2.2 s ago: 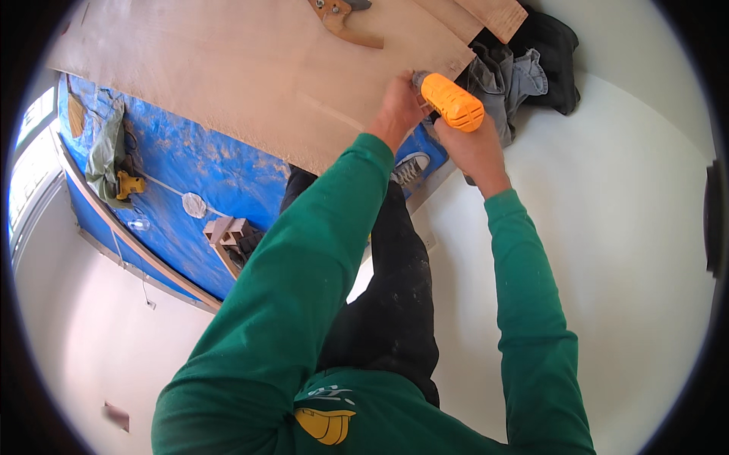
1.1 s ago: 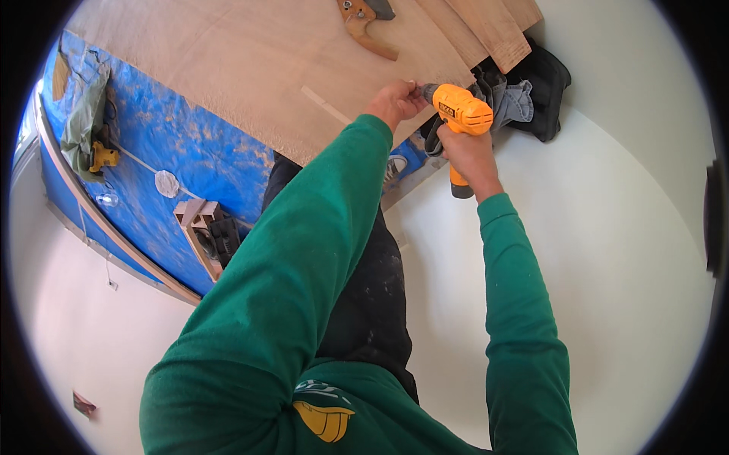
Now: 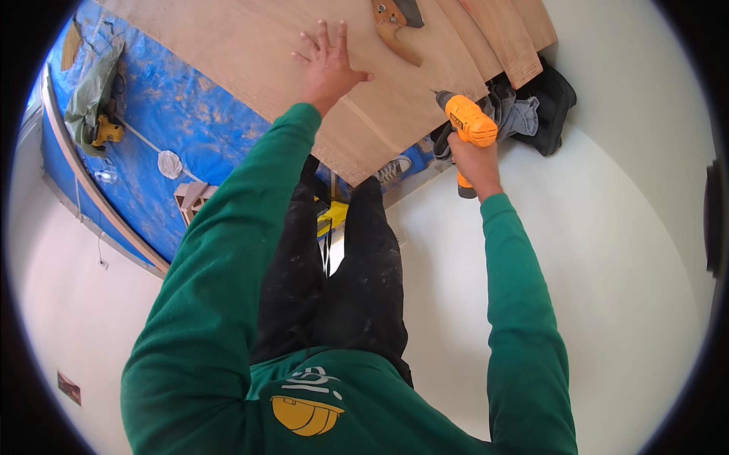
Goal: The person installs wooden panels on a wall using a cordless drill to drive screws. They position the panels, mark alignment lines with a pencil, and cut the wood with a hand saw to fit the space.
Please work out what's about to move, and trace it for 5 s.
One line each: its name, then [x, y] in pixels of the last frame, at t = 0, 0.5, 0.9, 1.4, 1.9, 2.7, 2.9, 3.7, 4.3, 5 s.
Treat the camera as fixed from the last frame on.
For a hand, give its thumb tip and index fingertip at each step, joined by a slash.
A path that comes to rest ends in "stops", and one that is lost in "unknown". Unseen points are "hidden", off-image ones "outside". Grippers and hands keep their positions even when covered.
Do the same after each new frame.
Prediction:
orange cordless drill: [468, 121] [494, 158] [483, 113] [488, 126] [486, 127] [478, 120] [475, 122] [466, 117] [457, 112] [468, 70]
left hand: [365, 73]/[341, 23] [364, 83]/[348, 27] [424, 96]/[423, 81] [438, 96]/[441, 89] [439, 98]/[443, 93] [359, 90]/[338, 38] [361, 90]/[340, 35] [359, 90]/[339, 35] [360, 94]/[336, 35] [270, 263]/[267, 260]
right hand: [452, 135]/[455, 131] [469, 163]/[470, 164] [457, 126]/[458, 126] [465, 140]/[465, 139] [465, 141]/[464, 140] [462, 139]/[463, 135] [459, 138]/[461, 135] [457, 132]/[458, 128] [459, 125]/[461, 116] [471, 88]/[486, 74]

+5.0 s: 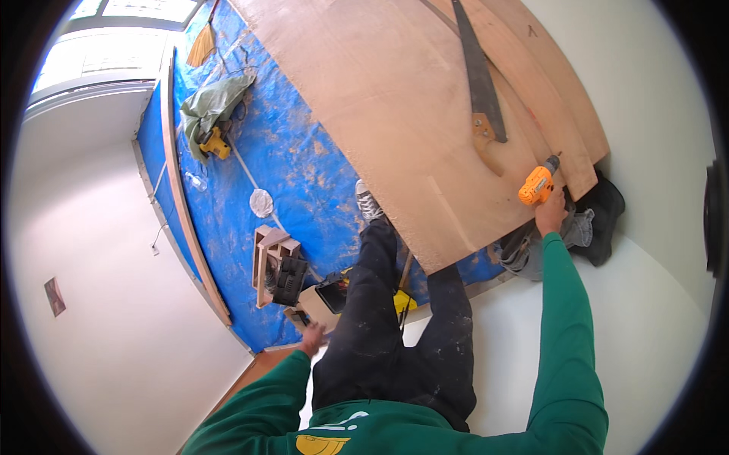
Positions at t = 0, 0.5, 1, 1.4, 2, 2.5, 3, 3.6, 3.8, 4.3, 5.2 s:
long narrow plywood strip: [526, 77] [526, 77] [526, 77] [526, 77] [526, 77] [543, 15] hidden [273, 10] [282, 16] [284, 92] [340, 104]
left hand: [325, 323]/[321, 321] [346, 324]/[348, 320] [317, 291]/[321, 284] [267, 193]/[272, 189] [324, 319]/[321, 320] [347, 306]/[343, 305] [369, 248]/[365, 238] [283, 14]/[318, 18] [311, 35]/[331, 38] [324, 150]/[344, 148] [373, 139]/[376, 148]
right hand: [539, 201]/[552, 189] [484, 189]/[499, 167] [479, 310]/[497, 306] [495, 279]/[509, 284] [574, 204]/[567, 212] [619, 173]/[614, 170] [668, 214]/[663, 207] [488, 374]/[484, 349] [494, 345]/[481, 321] [478, 369]/[468, 359] [481, 288]/[473, 291]

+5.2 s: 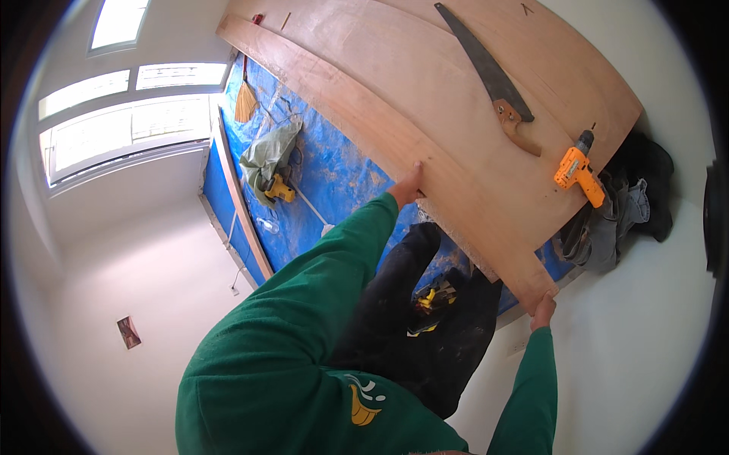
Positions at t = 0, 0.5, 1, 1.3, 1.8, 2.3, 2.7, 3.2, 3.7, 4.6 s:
long narrow plywood strip: [382, 134] [408, 102] [417, 97] [417, 98] [411, 98] [424, 112] [417, 98] [405, 87] [402, 81] [351, 28]
left hand: [420, 160]/[426, 168] [419, 110]/[428, 122] [408, 91]/[415, 102] [411, 94]/[418, 108] [441, 145]/[429, 125] [477, 179]/[521, 156] [481, 174]/[527, 162] [484, 171]/[527, 162] [481, 175]/[523, 150] [326, 314]/[331, 315]
right hand: [550, 289]/[544, 293] [567, 246]/[564, 252] [564, 229]/[560, 234] [565, 232]/[561, 237] [583, 241]/[587, 245] [465, 311]/[481, 310] [465, 306]/[480, 309] [467, 306]/[483, 307] [471, 302]/[489, 304] [504, 239]/[516, 234]

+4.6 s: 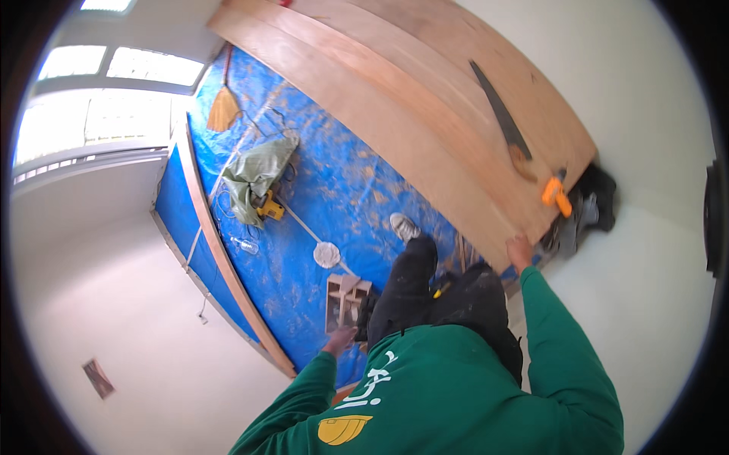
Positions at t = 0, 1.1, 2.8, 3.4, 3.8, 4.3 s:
long narrow plywood strip: [421, 105] [421, 105] [421, 105] [256, 8] stops
yellow pencil: hidden [320, 18] [360, 35] [248, 0] [217, 6] [227, 10]
left hand: [357, 327]/[357, 327] [310, 245]/[314, 245] [203, 42]/[203, 45] [231, 7]/[230, 10] stops
right hand: [510, 241]/[515, 237] [427, 126]/[430, 128] [381, 37]/[380, 39] [255, 6]/[261, 5] [224, 9]/[226, 10] [227, 13]/[231, 13]

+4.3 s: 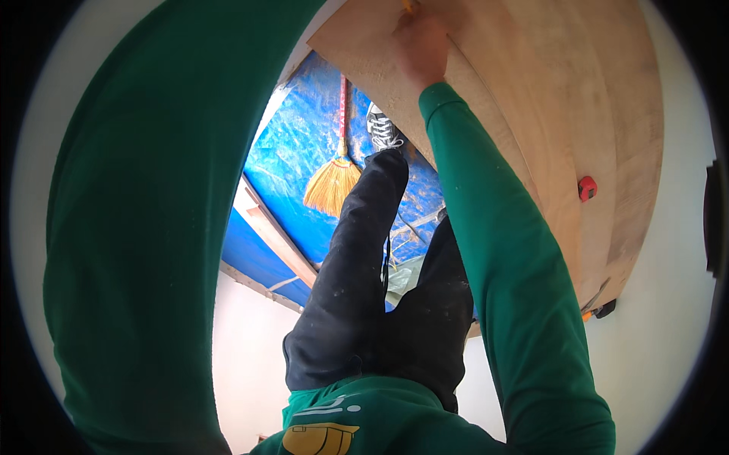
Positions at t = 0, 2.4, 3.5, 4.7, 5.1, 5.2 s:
long narrow plywood strip: [541, 142] [568, 229] [571, 277] stops
yellow pencil: [408, 7] [546, 249] hidden hidden hidden hidden
left hand: outside [528, 174]/[517, 130] [562, 236]/[572, 221] [462, 257]/[457, 240] [470, 275]/[465, 263] [488, 278]/[485, 267]
right hand: [401, 13]/[407, 14] [533, 243]/[528, 242] [553, 281]/[554, 281] [400, 352]/[398, 349] [433, 343]/[432, 336] [440, 346]/[439, 339]

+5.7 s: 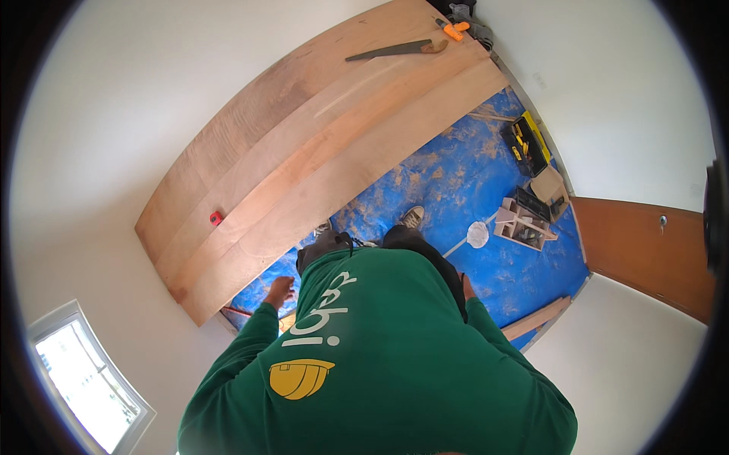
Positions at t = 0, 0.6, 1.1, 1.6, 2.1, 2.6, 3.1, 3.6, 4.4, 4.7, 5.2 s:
long narrow plywood strip: [313, 154] [313, 154] [313, 154] [392, 109] [374, 121] [375, 114] [307, 155] [333, 148] [337, 145] [341, 139] [349, 131]
yellow pencil: hidden hidden hidden [499, 85] [466, 93] [429, 103] [382, 135] [328, 174] [446, 103] [407, 79] [415, 76]
left hand: [295, 276]/[295, 280] [348, 241]/[348, 242] [364, 164]/[358, 171] [374, 113]/[352, 121] [375, 119]/[352, 122] [388, 110]/[366, 117] [370, 98]/[367, 102] [280, 269]/[282, 275] [343, 162]/[340, 128] [334, 158]/[339, 125] [324, 158]/[329, 126]
right hand: [452, 271]/[447, 272] [495, 240]/[489, 241] [511, 196]/[507, 195] [500, 85]/[499, 84] [487, 73]/[490, 69] [422, 111]/[428, 106] [307, 200]/[303, 194] [334, 174]/[338, 173] [450, 101]/[451, 100] [413, 78]/[413, 77] [418, 76]/[419, 74]

